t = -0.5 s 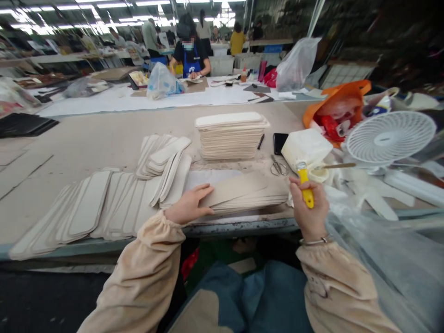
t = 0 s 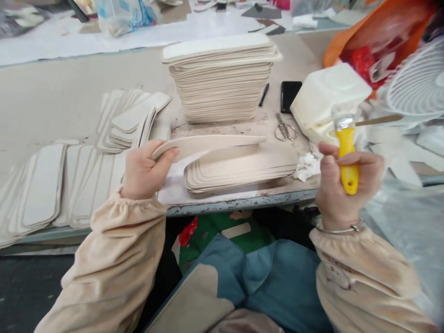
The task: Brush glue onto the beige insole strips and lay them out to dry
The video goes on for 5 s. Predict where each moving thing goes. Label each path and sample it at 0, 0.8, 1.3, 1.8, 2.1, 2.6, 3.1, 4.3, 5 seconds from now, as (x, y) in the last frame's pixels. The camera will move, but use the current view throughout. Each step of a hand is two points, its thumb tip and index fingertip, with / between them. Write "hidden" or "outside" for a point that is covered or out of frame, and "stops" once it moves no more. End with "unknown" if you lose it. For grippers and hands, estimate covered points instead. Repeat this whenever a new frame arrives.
yellow-handled glue brush: (347, 151) (312, 151) (308, 148) (294, 146) (304, 144) (222, 167) (274, 149) (270, 159) (333, 145)
beige insole strip: (208, 142) (224, 136) (247, 167) (233, 170) stops
left hand: (177, 153)/(176, 152) (204, 127)/(206, 123) (213, 164)/(208, 148) (218, 193)/(201, 154) (216, 196)/(199, 152) (201, 193)/(192, 149) (199, 190)/(195, 150) stops
right hand: (327, 161)/(338, 163) (288, 168)/(302, 164) (285, 160)/(295, 157) (275, 158)/(282, 154) (288, 159)/(293, 155) (226, 157)/(223, 164) (288, 136)/(279, 145) (273, 147)/(271, 163) (339, 137)/(325, 146)

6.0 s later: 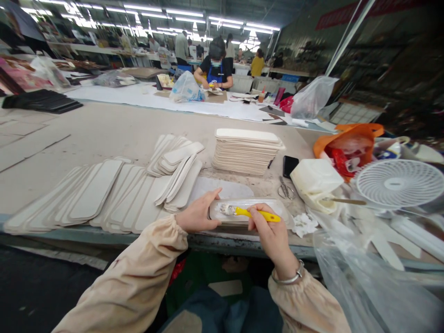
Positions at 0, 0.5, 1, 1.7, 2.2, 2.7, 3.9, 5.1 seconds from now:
yellow-handled glue brush: (250, 214) (303, 211) (308, 214) (312, 215) (292, 207) (282, 207) (279, 208) (278, 209)
left hand: (218, 222)/(221, 189) (219, 221)/(224, 191) (218, 222)/(224, 191) (219, 222)/(225, 193) (219, 222)/(226, 195) (219, 223)/(225, 198) stops
right hand: (253, 210)/(251, 218) (307, 207)/(301, 214) (313, 210)/(308, 217) (315, 210)/(310, 214) (293, 206)/(291, 206) (280, 210)/(279, 206) (274, 213)/(274, 208) (274, 213)/(273, 208)

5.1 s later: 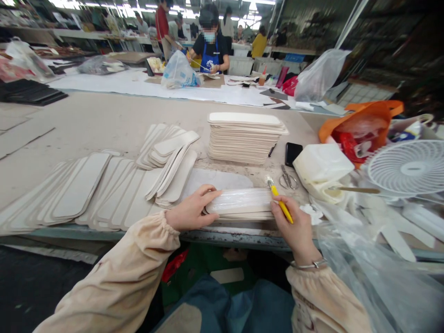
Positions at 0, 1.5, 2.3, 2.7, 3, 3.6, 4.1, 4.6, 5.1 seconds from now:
yellow-handled glue brush: (280, 201) (320, 200) hidden hidden (325, 207) (345, 211) (326, 202) (312, 196) (296, 187)
off-white insole strip: hidden hidden hidden (153, 206) (149, 198) (200, 201) (264, 204) (256, 197) (245, 196)
left hand: (216, 216)/(223, 193) (216, 212)/(221, 186) (191, 187)/(191, 174) (155, 187)/(158, 192) (154, 187)/(157, 188) unknown
right hand: (274, 205)/(274, 200) (320, 200)/(317, 200) unknown

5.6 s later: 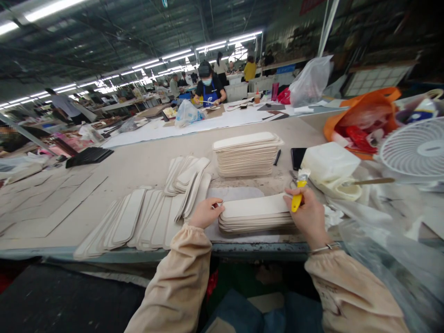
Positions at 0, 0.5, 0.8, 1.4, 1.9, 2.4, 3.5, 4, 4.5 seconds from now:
yellow-handled glue brush: (300, 191) (299, 191) (270, 198) (302, 201) (311, 200) (317, 200) (305, 201) stops
beige insole strip: hidden hidden hidden hidden hidden (261, 205) (257, 222) (255, 227) (257, 229)
off-white insole strip: (256, 206) (254, 208) (255, 208) (255, 207) (259, 204) (260, 204) (256, 221) (255, 227) (256, 229)
left hand: (223, 207)/(222, 202) (224, 208)/(222, 205) (225, 208)/(222, 204) (227, 208)/(223, 207) (229, 203)/(223, 202) (230, 200)/(227, 197) (238, 211)/(237, 205) (241, 217)/(240, 210) (243, 226)/(243, 211)
right hand: (286, 196)/(292, 193) (289, 199)/(290, 195) (261, 210)/(261, 208) (287, 208)/(292, 204) (298, 205)/(305, 205) (304, 204)/(312, 205) (295, 207)/(301, 207) stops

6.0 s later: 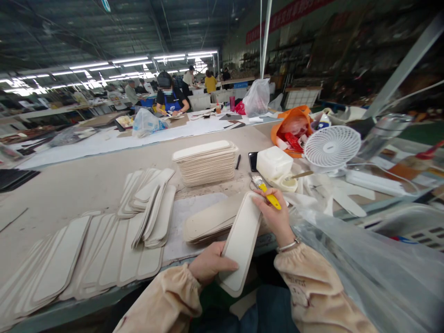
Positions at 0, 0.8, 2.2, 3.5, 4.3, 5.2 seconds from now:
yellow-handled glue brush: (266, 192) (266, 192) (249, 199) stops
right hand: (256, 198)/(267, 195) (256, 201)/(265, 197) (245, 208)/(244, 201) stops

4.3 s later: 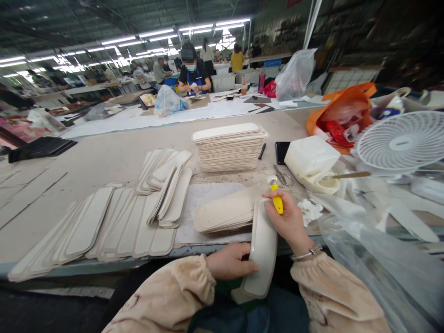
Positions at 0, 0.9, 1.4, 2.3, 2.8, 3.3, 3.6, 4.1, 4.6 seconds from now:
yellow-handled glue brush: (275, 194) (275, 194) (274, 195) (274, 196) (274, 195) (282, 194) (289, 190) (284, 191) (281, 191)
right hand: (268, 203)/(270, 196) (268, 204)/(268, 197) (268, 204)/(267, 197) (268, 205)/(267, 198) (268, 205)/(267, 198) (269, 203)/(275, 195) (275, 199)/(285, 193) (269, 200)/(280, 195) (266, 201)/(277, 196)

